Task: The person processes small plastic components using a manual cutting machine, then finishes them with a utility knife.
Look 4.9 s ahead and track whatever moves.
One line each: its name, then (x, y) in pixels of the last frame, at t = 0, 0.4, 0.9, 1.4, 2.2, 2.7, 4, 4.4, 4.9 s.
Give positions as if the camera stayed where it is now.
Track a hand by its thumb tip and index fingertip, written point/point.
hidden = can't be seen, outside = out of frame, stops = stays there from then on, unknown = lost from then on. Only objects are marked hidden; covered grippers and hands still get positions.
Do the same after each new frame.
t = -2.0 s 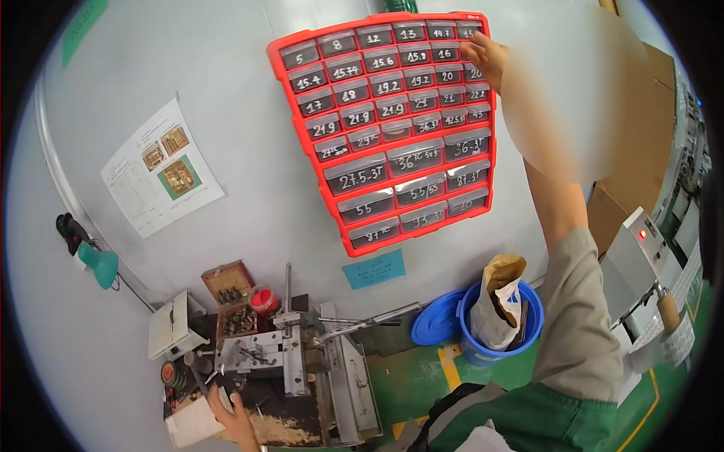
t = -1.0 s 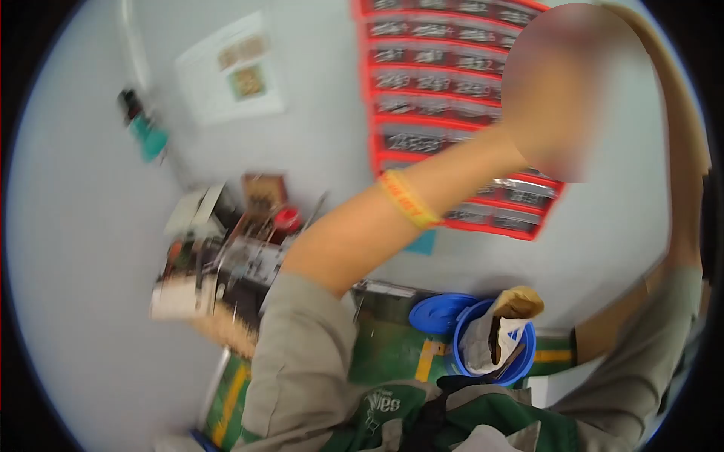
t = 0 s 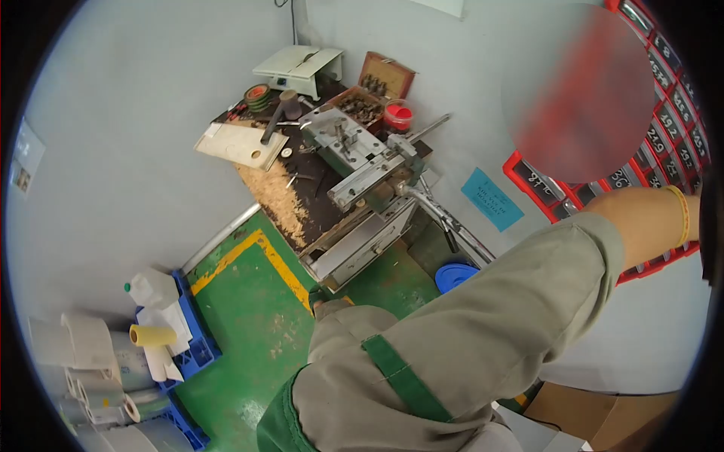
round white plastic insert: (286, 151) (286, 151) (286, 151) (287, 151) (245, 150) (242, 145) (248, 149) (248, 149) (257, 157)
large thin steel ring: hidden hidden hidden hidden (268, 146) (268, 146) (271, 156) (247, 147) (256, 155)
small dark steel ring: hidden (555, 372) hidden hidden (302, 194) stops
left hand: (691, 269)/(696, 261) (630, 242)/(641, 226) (186, 213)/(190, 209) (211, 165)/(216, 163) (238, 150)/(242, 146) (219, 153)/(230, 144) (240, 126)/(249, 121) (239, 150)/(251, 140) (249, 159)/(252, 150)

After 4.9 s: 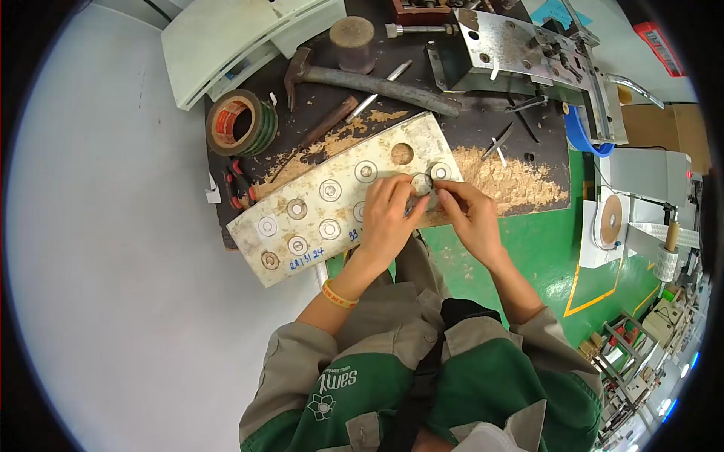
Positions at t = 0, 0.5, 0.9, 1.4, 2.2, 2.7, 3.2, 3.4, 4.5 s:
round white plastic insert: (421, 184) (456, 192) (443, 175) (437, 171) (435, 171) (435, 171) (442, 179) (445, 177) (451, 158)
large thin steel ring: (421, 184) (457, 191) (443, 174) (437, 170) (436, 170) (436, 170) (444, 177) (448, 176) (451, 158)
left hand: (423, 201)/(412, 187) (447, 188)/(450, 189) (440, 189)/(440, 173) (432, 183)/(431, 173) (426, 179)/(423, 174) (425, 179)/(423, 175) (430, 190)/(430, 188) (431, 190)/(431, 190) (431, 164)/(424, 147)
right hand: (446, 194)/(442, 185) (467, 185)/(459, 174) (457, 172)/(455, 159) (448, 182)/(446, 161) (446, 182)/(442, 158) (445, 182)/(442, 160) (450, 189)/(454, 173) (451, 188)/(457, 173) (466, 155)/(464, 147)

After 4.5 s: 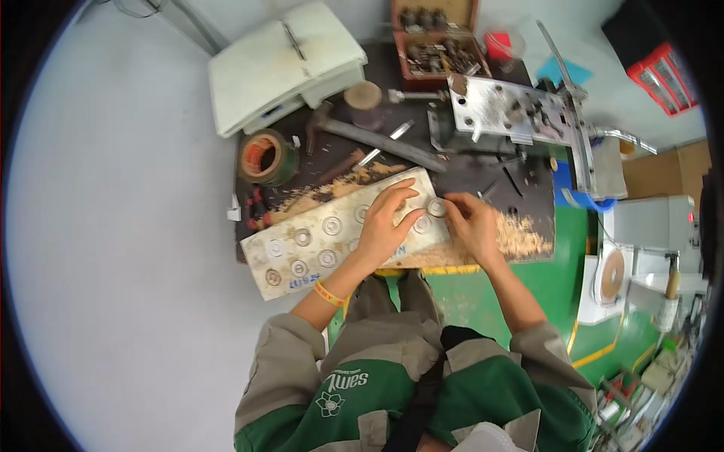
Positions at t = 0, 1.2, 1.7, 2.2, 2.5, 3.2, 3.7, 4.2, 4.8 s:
large thin steel ring: (437, 208) (365, 141) (318, 72) (299, 64) (295, 65) (298, 50) (295, 45) stops
right hand: (448, 206)/(448, 199) (370, 137)/(363, 124) (320, 63)/(321, 61) (298, 57)/(302, 57) (307, 51)/(309, 48) (309, 42)/(314, 44) (306, 37)/(310, 38) stops

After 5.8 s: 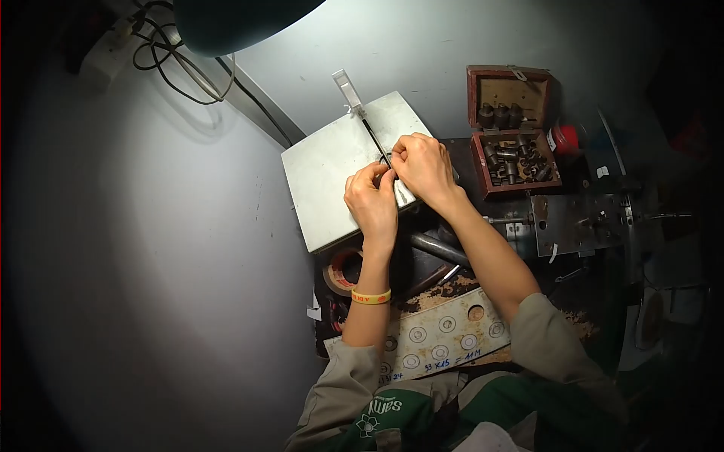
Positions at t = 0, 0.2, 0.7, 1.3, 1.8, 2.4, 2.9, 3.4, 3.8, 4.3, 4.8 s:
large thin steel ring: (386, 162) (385, 163) (386, 162) (387, 161) (388, 161) (388, 161) (387, 162) (387, 161) (387, 162) (388, 162) (407, 175)
left hand: (390, 171)/(381, 166) (389, 173)/(380, 166) (389, 172)/(380, 164) (389, 172)/(380, 165) (393, 174)/(384, 169) (393, 173)/(385, 168) (392, 172)/(383, 166) (392, 171)/(383, 165) (394, 174)/(384, 168) (393, 173)/(382, 167) (398, 191)/(380, 179)
right hand: (399, 153)/(401, 153) (399, 154)/(401, 154) (400, 153)/(401, 153) (400, 153)/(401, 154) (398, 152)/(399, 153) (398, 150)/(400, 152) (400, 152)/(401, 153) (400, 151)/(401, 153) (398, 151)/(400, 153) (400, 151)/(400, 153) (421, 168)/(423, 165)

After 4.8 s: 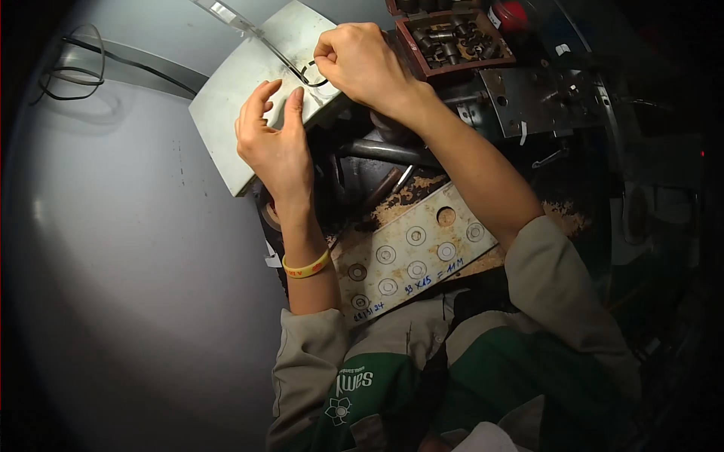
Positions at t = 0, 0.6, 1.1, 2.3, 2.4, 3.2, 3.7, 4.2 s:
round white plastic insert: hidden (496, 211) (498, 221) (390, 251) (376, 250) (503, 101) stops
large thin steel ring: (313, 73) (513, 204) (515, 198) hidden hidden hidden hidden hidden
silver metal punch: (407, 173) (407, 173) (407, 173) (423, 157) (425, 156) (603, 95) (571, 75) (558, 80)
left hand: (301, 91)/(278, 86) (469, 237)/(469, 226) (495, 217)/(494, 216) (391, 263)/(382, 242) (380, 263)/(370, 241) (510, 115)/(496, 86) (510, 113)/(484, 79) (507, 115)/(478, 79)
right hand: (326, 59)/(330, 56) (519, 193)/(522, 190) (525, 222)/(523, 215) (409, 183)/(403, 177) (413, 186)/(406, 180) (612, 87)/(604, 79) (565, 70)/(568, 58) (554, 75)/(559, 66)

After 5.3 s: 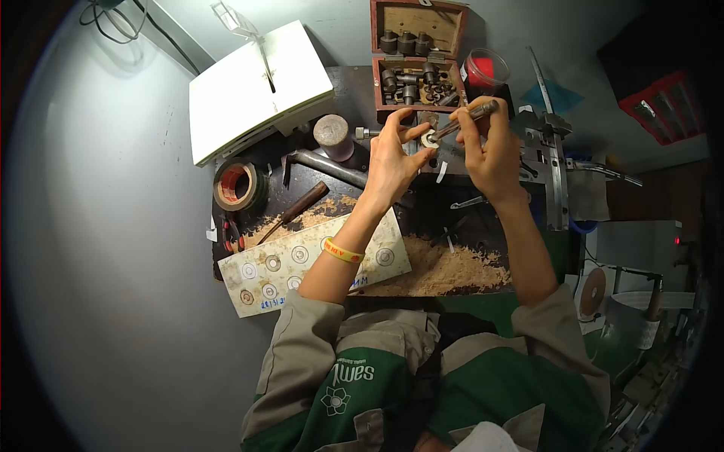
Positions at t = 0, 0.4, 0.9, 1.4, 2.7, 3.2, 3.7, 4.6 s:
round white plastic insert: (430, 139) (431, 139) (430, 140) (427, 134) (398, 189) (404, 182) (409, 209) (400, 201)
silver metal punch: (464, 121) (474, 117) (459, 119) (496, 110) hidden hidden (426, 210) (426, 210)
left hand: (436, 153)/(414, 110) (437, 152)/(413, 110) (440, 152)/(412, 115) (430, 142)/(417, 119) (389, 186)/(396, 176) (398, 185)/(399, 175) (408, 213)/(410, 205) (396, 206)/(396, 199)
right hand: (468, 111)/(477, 105) (475, 108)/(486, 101) (458, 116)/(470, 109) (510, 103)/(514, 94) (415, 239)/(417, 227) (417, 226)/(419, 211) (428, 202)/(429, 190) (439, 147)/(439, 146)

